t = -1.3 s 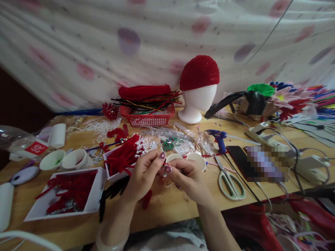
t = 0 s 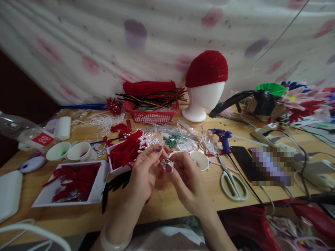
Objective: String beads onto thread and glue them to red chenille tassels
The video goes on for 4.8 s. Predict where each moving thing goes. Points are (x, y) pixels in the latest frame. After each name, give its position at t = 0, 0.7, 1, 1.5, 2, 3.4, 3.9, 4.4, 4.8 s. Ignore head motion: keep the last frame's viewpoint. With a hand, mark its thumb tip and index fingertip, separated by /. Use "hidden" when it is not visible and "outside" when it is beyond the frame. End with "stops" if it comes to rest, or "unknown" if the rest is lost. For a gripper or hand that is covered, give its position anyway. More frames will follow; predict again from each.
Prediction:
thread with pearl beads: (164, 165) (169, 167) (164, 161) (173, 163) (179, 167) (183, 164) (182, 166) (179, 172) (181, 165)
left hand: (166, 147)/(164, 156) (162, 151)/(161, 149) (168, 147)/(166, 154) (181, 163)/(180, 162) (177, 170)/(182, 176) (186, 170)/(183, 176) (183, 168)/(181, 168) (186, 165)/(179, 164) (187, 158)/(178, 162)
right hand: (169, 166)/(167, 165) (177, 157)/(182, 179) (169, 161)/(171, 169) (179, 153)/(181, 165) (187, 153)/(202, 173) (180, 143)/(205, 160) (197, 139)/(202, 160) (186, 185)/(184, 193) (235, 185)/(234, 183)

